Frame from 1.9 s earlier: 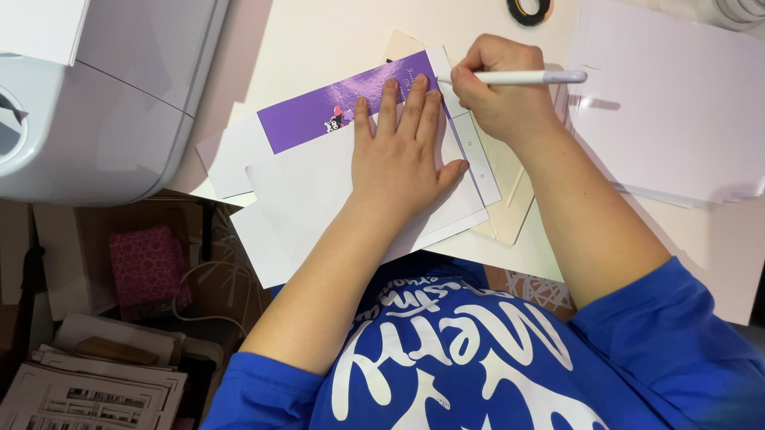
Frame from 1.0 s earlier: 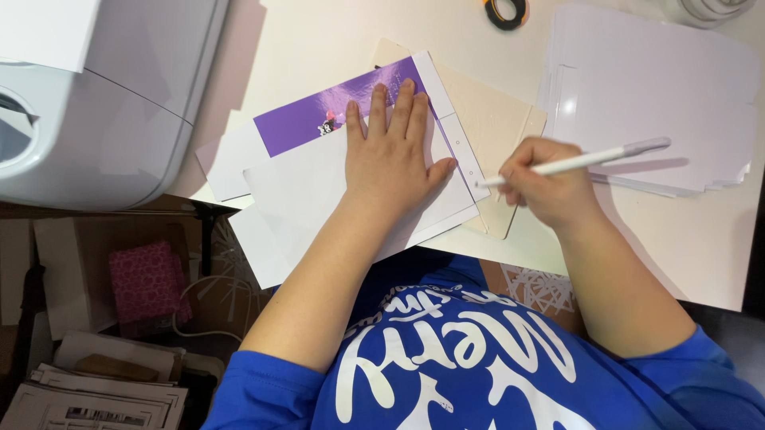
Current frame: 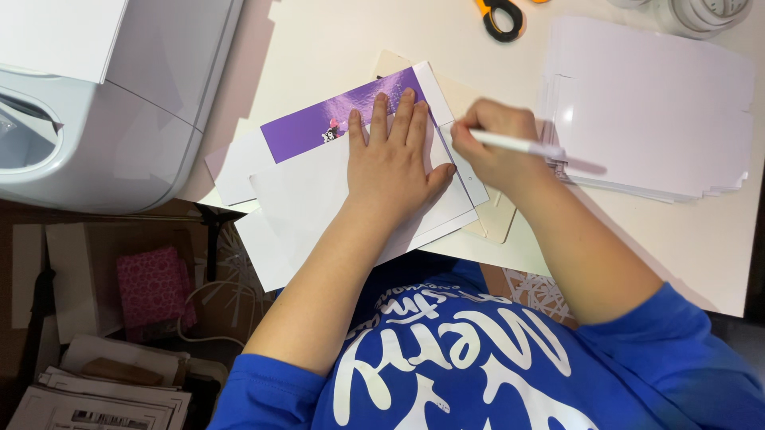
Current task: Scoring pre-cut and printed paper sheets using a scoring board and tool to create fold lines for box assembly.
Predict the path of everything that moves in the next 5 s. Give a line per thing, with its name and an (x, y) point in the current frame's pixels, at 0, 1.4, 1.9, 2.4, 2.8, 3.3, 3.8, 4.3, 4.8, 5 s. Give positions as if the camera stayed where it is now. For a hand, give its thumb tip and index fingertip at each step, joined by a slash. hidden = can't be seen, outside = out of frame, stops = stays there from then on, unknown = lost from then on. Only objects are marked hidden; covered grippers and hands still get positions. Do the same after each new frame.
white scoring pen: (508, 142) (511, 231) (612, 124) (561, 137) (523, 192) (511, 239) (495, 249) (519, 191) (491, 60) (490, 69)
purple and white printed box sheet: (349, 146) (362, 156) (433, 163) (456, 150) (447, 153) (445, 153) (445, 154) (443, 154) (436, 140) (432, 129)
plain white paper sheet: (356, 207) (353, 197) (424, 201) (423, 170) (415, 166) (411, 167) (391, 174) (393, 175) (383, 162) (378, 146)
left hand: (452, 164)/(417, 108) (428, 239)/(437, 194) (472, 254)/(498, 227) (391, 244)/(438, 208) (466, 201)/(440, 162) (470, 201)/(438, 140) (459, 191)/(424, 133) (458, 191)/(420, 133) (437, 185)/(414, 120) (436, 174)/(414, 109)
right hand: (455, 126)/(463, 133) (469, 201)/(465, 186) (572, 89)/(579, 89) (515, 147)/(527, 126) (503, 170)/(526, 155) (499, 208)/(501, 204) (481, 216)/(482, 217) (490, 170)/(501, 160) (456, 62)/(484, 38) (464, 47)/(490, 35)

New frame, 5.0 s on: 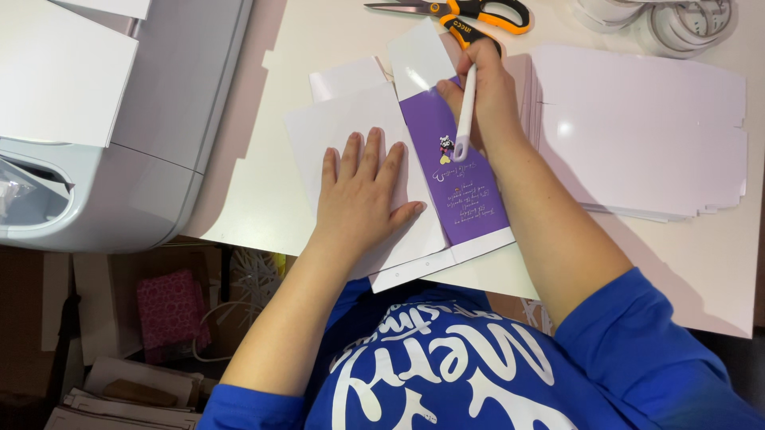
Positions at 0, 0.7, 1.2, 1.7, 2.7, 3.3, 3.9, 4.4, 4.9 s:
white scoring pen: (467, 105) (465, 113) (466, 109) (460, 117) (452, 125) (454, 123) (451, 118) stops
purple and white printed box sheet: (416, 162) (412, 169) (414, 170) (412, 168) (403, 159) (403, 156) (402, 152) stops
plain white paper sheet: (365, 182) (360, 189) (359, 190) (360, 187) (352, 182) (349, 173) stops
left hand: (421, 205)/(398, 145) (418, 209)/(394, 150) (418, 208)/(390, 152) (419, 206)/(389, 150) (409, 198)/(380, 142) (407, 191)/(381, 136) stops
right hand: (442, 85)/(464, 75) (442, 96)/(461, 89) (443, 97)/(462, 88) (437, 106)/(452, 90) (442, 105)/(456, 93) (449, 97)/(459, 90) stops

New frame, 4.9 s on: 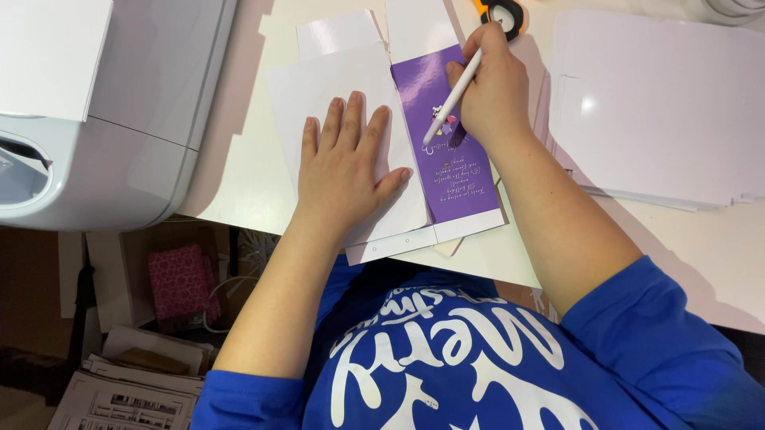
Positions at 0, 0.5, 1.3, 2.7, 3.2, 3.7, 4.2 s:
white scoring pen: (457, 91) (494, 156) (485, 177) (495, 177) (492, 175) (493, 174) (481, 174)
left hand: (407, 169)/(383, 108) (408, 169)/(382, 108) (393, 164)/(376, 103) (421, 222)/(373, 113) stops
right hand: (456, 69)/(468, 60) (458, 152)/(489, 132) (460, 151)/(474, 145) (458, 163)/(480, 148) (458, 164)/(478, 145) (464, 159)/(485, 147) (478, 157)/(476, 145)

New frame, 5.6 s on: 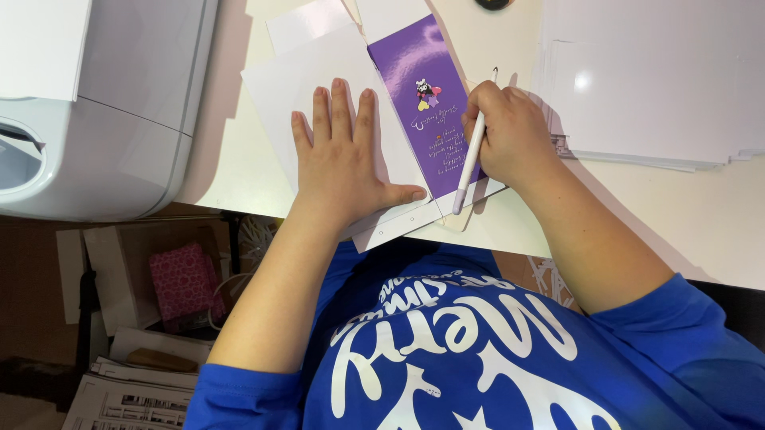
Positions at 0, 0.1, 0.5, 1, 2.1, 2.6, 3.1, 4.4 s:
white scoring pen: (475, 143) (476, 142) (437, 69) (443, 73) (448, 69) (446, 69) (450, 71) (507, 172)
purple and white printed box sheet: (397, 113) (398, 115) (403, 131) (404, 129) (407, 129) (406, 129) (407, 122) (410, 124)
plain white paper sheet: (335, 131) (336, 138) (345, 150) (346, 148) (348, 148) (346, 147) (349, 148) (347, 142)
left hand: (424, 194)/(364, 90) (429, 195)/(366, 94) (436, 205)/(370, 104) (438, 205)/(372, 104) stops
right hand: (476, 126)/(472, 117) (468, 118)/(475, 118) (426, 46)/(447, 42) (436, 50)/(451, 46) (445, 48)/(454, 43) (445, 48)/(453, 43) (438, 51)/(458, 49) (475, 161)/(497, 145)

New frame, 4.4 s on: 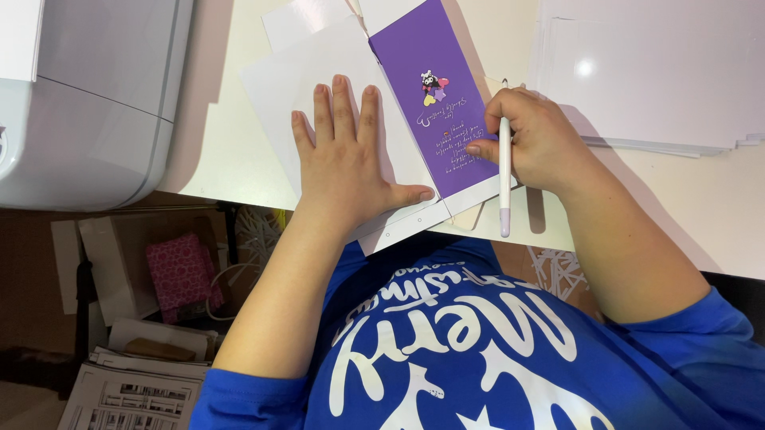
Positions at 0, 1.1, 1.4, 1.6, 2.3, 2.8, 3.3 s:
white scoring pen: (504, 160) (446, 31) (435, 37) (430, 41) (511, 179) (504, 123) (420, 49)
left hand: (432, 193)/(367, 86) (431, 194)/(373, 88) (425, 178)/(373, 88) (406, 155)/(373, 90) stops
right hand: (471, 149)/(493, 132) (386, 34)/(394, 26) (378, 35)/(386, 38) (382, 40)/(389, 45) (449, 172)/(452, 179) (431, 123)/(434, 119) (375, 47)/(381, 47)

